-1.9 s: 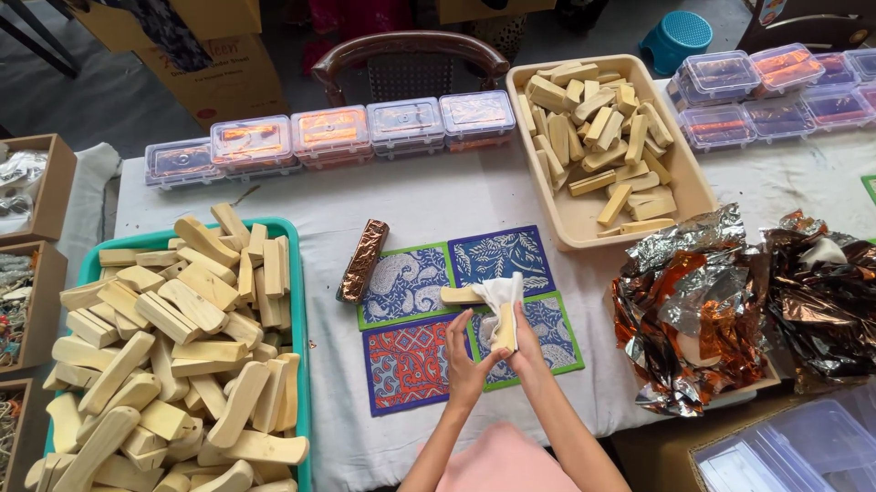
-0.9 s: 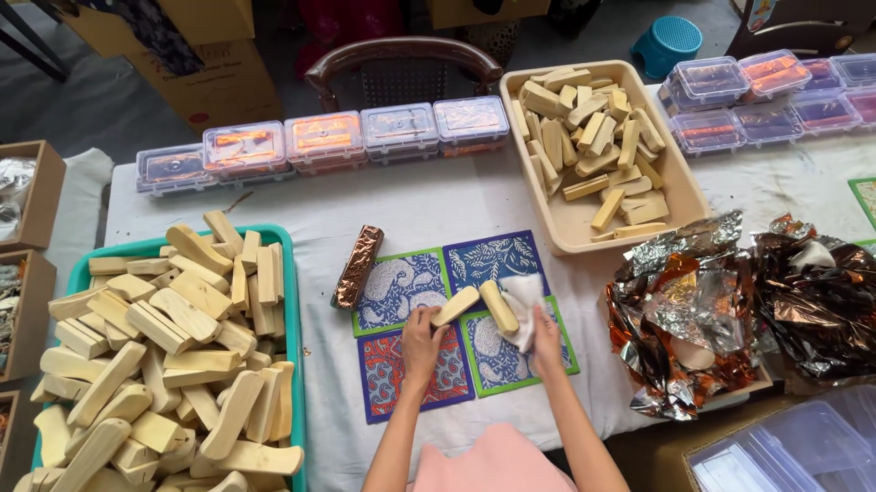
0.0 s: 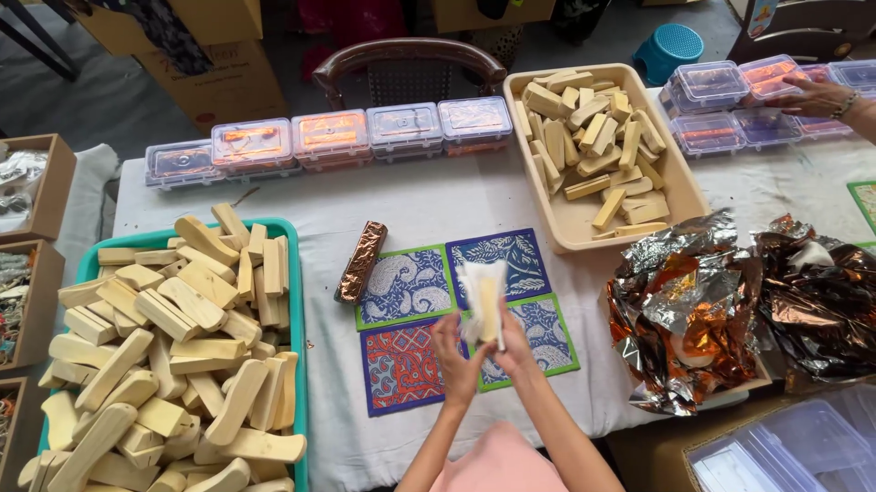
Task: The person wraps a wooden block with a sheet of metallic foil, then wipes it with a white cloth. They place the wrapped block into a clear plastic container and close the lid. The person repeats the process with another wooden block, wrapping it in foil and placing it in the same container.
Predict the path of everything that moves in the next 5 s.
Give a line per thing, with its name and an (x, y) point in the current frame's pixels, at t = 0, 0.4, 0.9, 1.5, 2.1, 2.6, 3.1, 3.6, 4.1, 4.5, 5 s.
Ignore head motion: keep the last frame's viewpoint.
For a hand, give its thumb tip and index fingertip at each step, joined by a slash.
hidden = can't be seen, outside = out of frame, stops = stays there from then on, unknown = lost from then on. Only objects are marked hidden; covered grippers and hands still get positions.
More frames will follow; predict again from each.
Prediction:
white cloth: (482, 284) (478, 307) (514, 292) (472, 313) (498, 293) (467, 307) (516, 282) (475, 298) (479, 305) (510, 292) (476, 305)
pale wooden block: (487, 309) (462, 314) (514, 331) (457, 320) (506, 334) (459, 319) (511, 328) (488, 315) (470, 323) (516, 330) (459, 313)
left hand: (496, 345)/(462, 313) (475, 332)/(435, 298) (514, 358)/(501, 330) (469, 336)/(419, 308) (514, 365)/(482, 316) (484, 347)/(439, 299) (487, 342)/(483, 331) (500, 346)/(461, 308) (460, 324)/(442, 303) (517, 356)/(493, 316) (482, 341)/(443, 304)
right hand: (506, 298)/(482, 293) (486, 316)/(475, 314) (537, 298)/(522, 296) (483, 319)/(469, 317) (513, 305)/(508, 295) (476, 321)/(470, 311) (528, 294)/(520, 292) (504, 309)/(493, 303) (492, 317)/(483, 313) (532, 302)/(522, 299) (483, 321)/(478, 313)

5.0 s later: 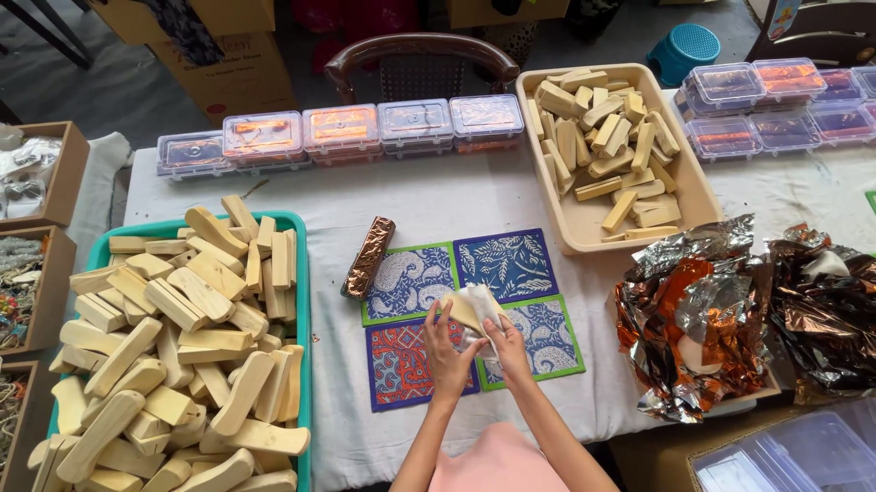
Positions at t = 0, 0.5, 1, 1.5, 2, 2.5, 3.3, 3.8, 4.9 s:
white cloth: (479, 305) (529, 285) (482, 303) (562, 261) (549, 229) (564, 242) stops
pale wooden block: (490, 302) (490, 302) (490, 302) (490, 302) (490, 302) (488, 296) (475, 322) (485, 318) (466, 327)
pale wooden block: (463, 313) (518, 326) (465, 312) (451, 334) (436, 337) (446, 335) (462, 323) (483, 314) (464, 322)
left hand: (485, 341)/(446, 304) (506, 351)/(500, 328) (486, 340)/(450, 307) (441, 329)/(455, 324) (427, 328)/(443, 326) (439, 328)/(450, 319) (480, 321)/(465, 308) (478, 331)/(479, 296) (449, 338)/(453, 310)
right hand: (486, 321)/(480, 312) (539, 300)/(532, 296) (485, 316)/(476, 313) (574, 268)/(567, 267) (549, 249)/(565, 222) (484, 312)/(491, 285) (505, 320)/(491, 307) (509, 317)/(509, 302) (485, 324)/(478, 304)

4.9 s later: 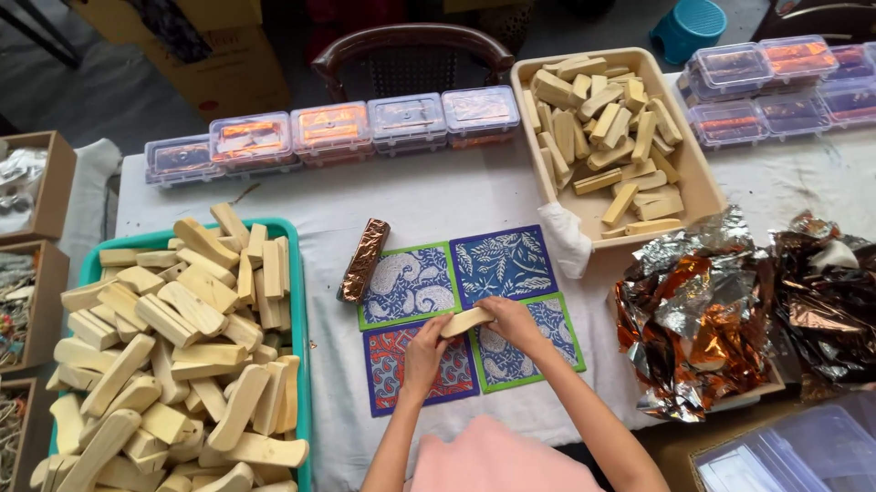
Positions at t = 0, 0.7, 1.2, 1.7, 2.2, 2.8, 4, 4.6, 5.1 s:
left hand: (448, 340)/(451, 312) (445, 334)/(450, 307) (446, 334)/(451, 306) (455, 356)/(426, 318) (460, 379)/(443, 355) (581, 351)/(580, 336) (637, 330)/(645, 316) (714, 315)/(706, 286) (722, 361)/(719, 345)
right hand: (485, 325)/(477, 305) (485, 324)/(479, 306) (485, 328)/(481, 307) (507, 346)/(526, 313) (541, 373)/(545, 347) (793, 330)/(796, 320) (716, 320)/(717, 305) (747, 329)/(734, 323) (722, 300)/(724, 283)

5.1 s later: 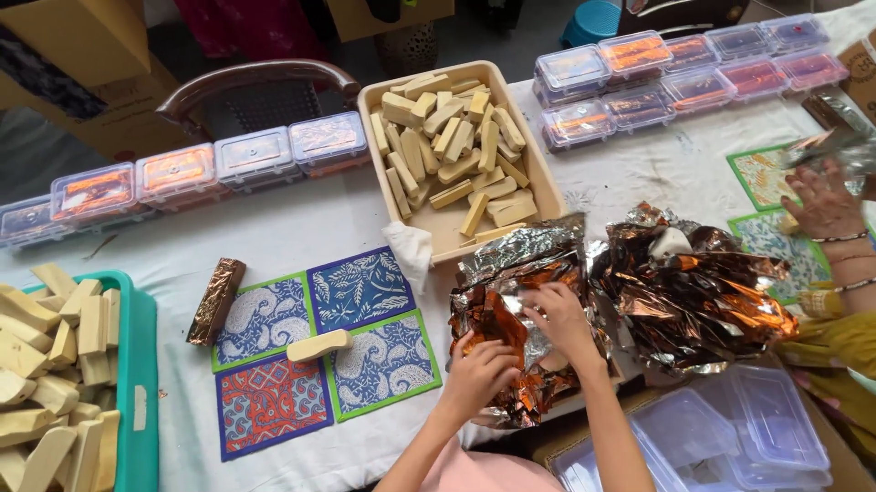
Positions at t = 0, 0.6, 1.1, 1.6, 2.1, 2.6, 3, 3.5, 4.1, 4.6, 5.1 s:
copper and silver foil sheet: hidden (527, 299) (519, 299) (530, 327) (538, 313) (527, 308) (522, 300) (536, 202) (387, 220) (331, 311) (321, 335)
left hand: (516, 373)/(515, 357) (525, 378)/(529, 343) (526, 385)/(525, 359) (521, 390)/(520, 371) (564, 363)/(551, 330) (558, 370)/(557, 333) (553, 368)/(554, 335) (561, 368)/(548, 338) (390, 359)/(397, 342) (319, 365)/(305, 346) (304, 378)/(258, 362)
right hand: (528, 309)/(528, 291) (538, 330)/(542, 311) (528, 304)/(526, 281) (544, 331)/(548, 325) (547, 302)/(541, 294) (540, 295)/(531, 289) (538, 283)/(530, 280) (621, 186)/(613, 181) (472, 265)/(474, 259) (375, 369)/(375, 364) (378, 371)/(379, 370)

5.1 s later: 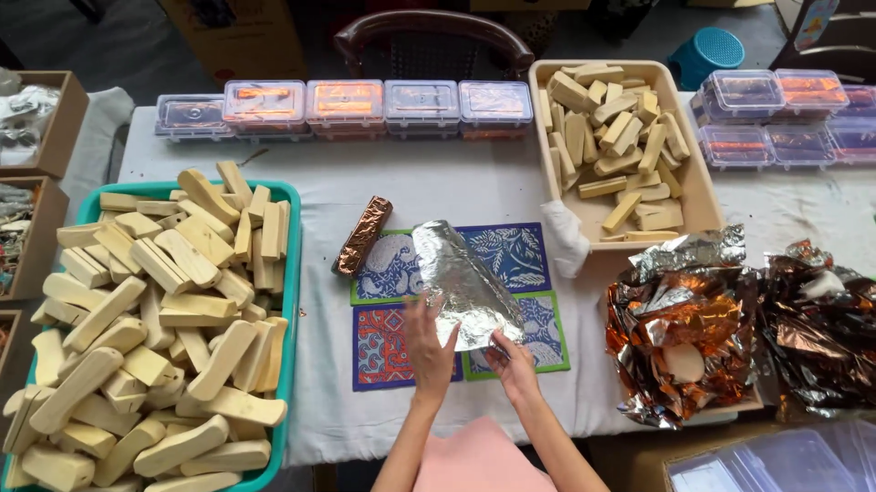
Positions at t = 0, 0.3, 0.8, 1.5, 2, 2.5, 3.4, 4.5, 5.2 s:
pale wooden block: hidden hidden (468, 309) (501, 288) (450, 295) (456, 305) (464, 322) (464, 318) (470, 317)
pale wooden block: (442, 301) (451, 302) (468, 302) (509, 280) (457, 288) (458, 298) (459, 313) (459, 309) (467, 308)
copper and silver foil sheet: (463, 287) (454, 280) (411, 269) (437, 277) (438, 271) (439, 268) (442, 270) stops
left hand: (455, 324)/(424, 298) (462, 345)/(477, 316) (435, 315)/(450, 287) (448, 337)/(478, 313) (470, 365)/(469, 333) (444, 319)/(441, 288) (442, 335)/(427, 300) (461, 338)/(444, 309) (454, 327)/(451, 319)
right hand: (499, 334)/(497, 334) (489, 334)/(488, 335) (468, 321)/(469, 278) (496, 301)/(508, 276) (452, 306)/(460, 280) (458, 315)/(454, 290) (479, 330)/(466, 299) stops

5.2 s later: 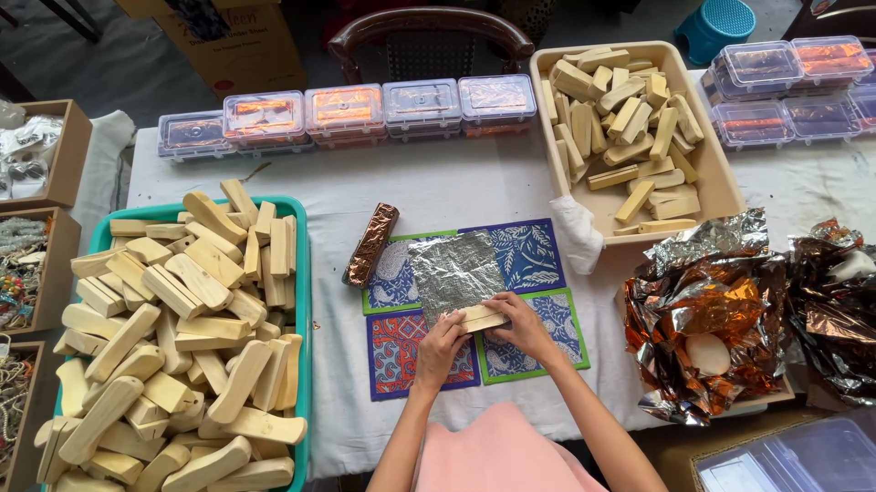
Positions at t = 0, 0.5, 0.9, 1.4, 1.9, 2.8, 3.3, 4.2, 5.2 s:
left hand: (468, 336)/(464, 328) (463, 326)/(462, 314) (462, 310)/(456, 307) (461, 308)/(456, 306) (469, 327)/(461, 304) (466, 328)/(459, 306) (461, 333)/(459, 297) (455, 325)/(451, 288) (439, 318)/(412, 286)
right hand: (490, 335)/(483, 302) (488, 329)/(485, 307) (484, 309)/(491, 300) (484, 303)/(487, 300) (485, 307)/(488, 301) (481, 334)/(472, 301) (480, 325)/(470, 295) (484, 318)/(472, 287) (495, 292)/(508, 265)

